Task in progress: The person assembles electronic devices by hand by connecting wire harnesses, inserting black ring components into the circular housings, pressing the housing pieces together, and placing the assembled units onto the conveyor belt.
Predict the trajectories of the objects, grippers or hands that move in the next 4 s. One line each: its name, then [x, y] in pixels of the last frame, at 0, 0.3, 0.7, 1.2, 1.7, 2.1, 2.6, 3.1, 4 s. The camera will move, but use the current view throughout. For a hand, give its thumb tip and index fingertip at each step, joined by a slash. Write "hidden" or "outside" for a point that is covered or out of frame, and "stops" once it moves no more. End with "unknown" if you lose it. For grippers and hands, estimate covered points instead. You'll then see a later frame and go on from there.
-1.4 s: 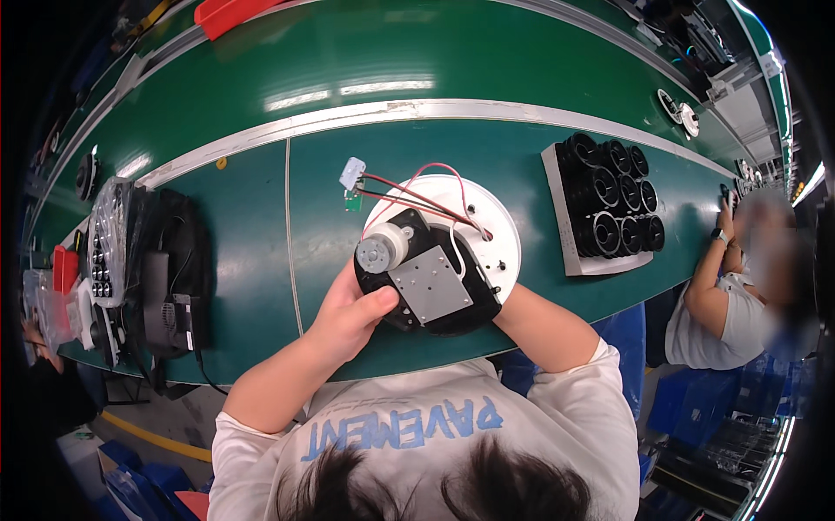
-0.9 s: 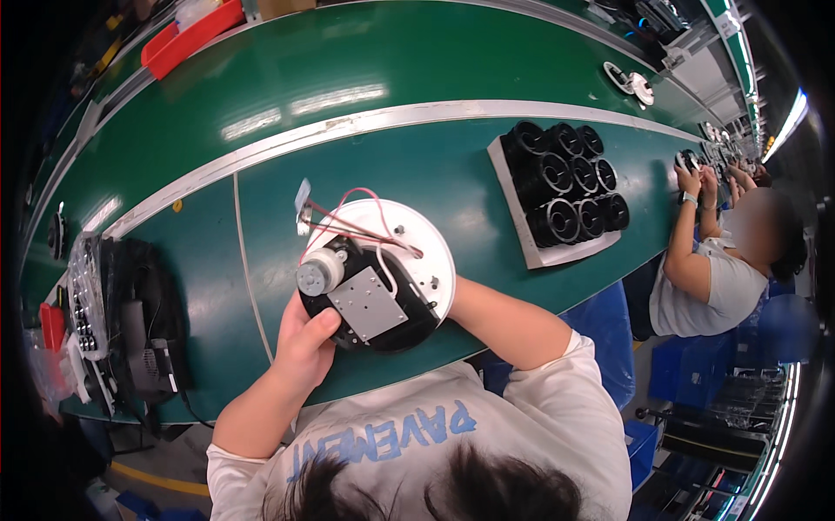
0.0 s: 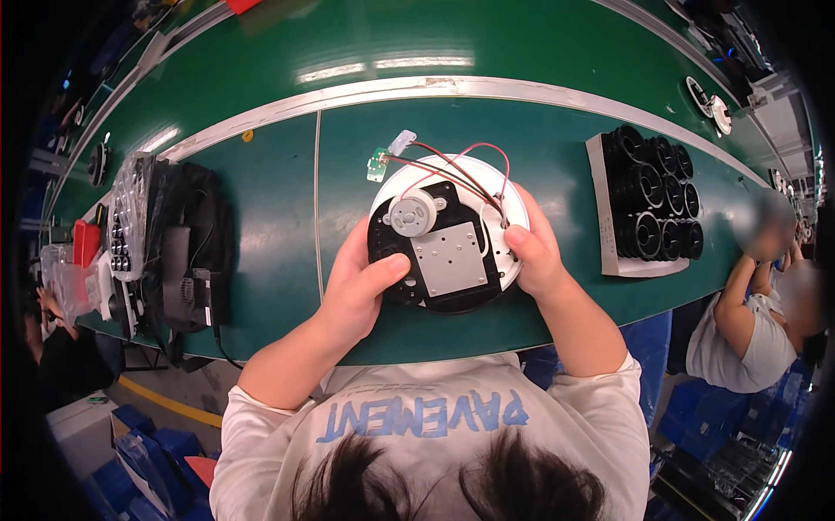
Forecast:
round white housing with black motor mechanism and wires: [446, 234] [449, 236] [444, 234] [438, 263] [444, 289] [454, 296] [455, 299] [475, 234] [401, 190]
left hand: [405, 260]/[412, 209] [412, 266]/[413, 205] [408, 264]/[407, 201] [413, 389]/[361, 177] [432, 392]/[428, 201] [439, 394]/[442, 213] [441, 392]/[446, 217] [462, 344]/[429, 197] [368, 217]/[377, 182]
right hand: [512, 230]/[479, 183] [516, 232]/[483, 182] [509, 231]/[479, 181] [503, 257]/[457, 230] [515, 347]/[538, 197] [491, 357]/[482, 234] [490, 353]/[479, 238] [481, 291]/[524, 184] [534, 179]/[490, 171]

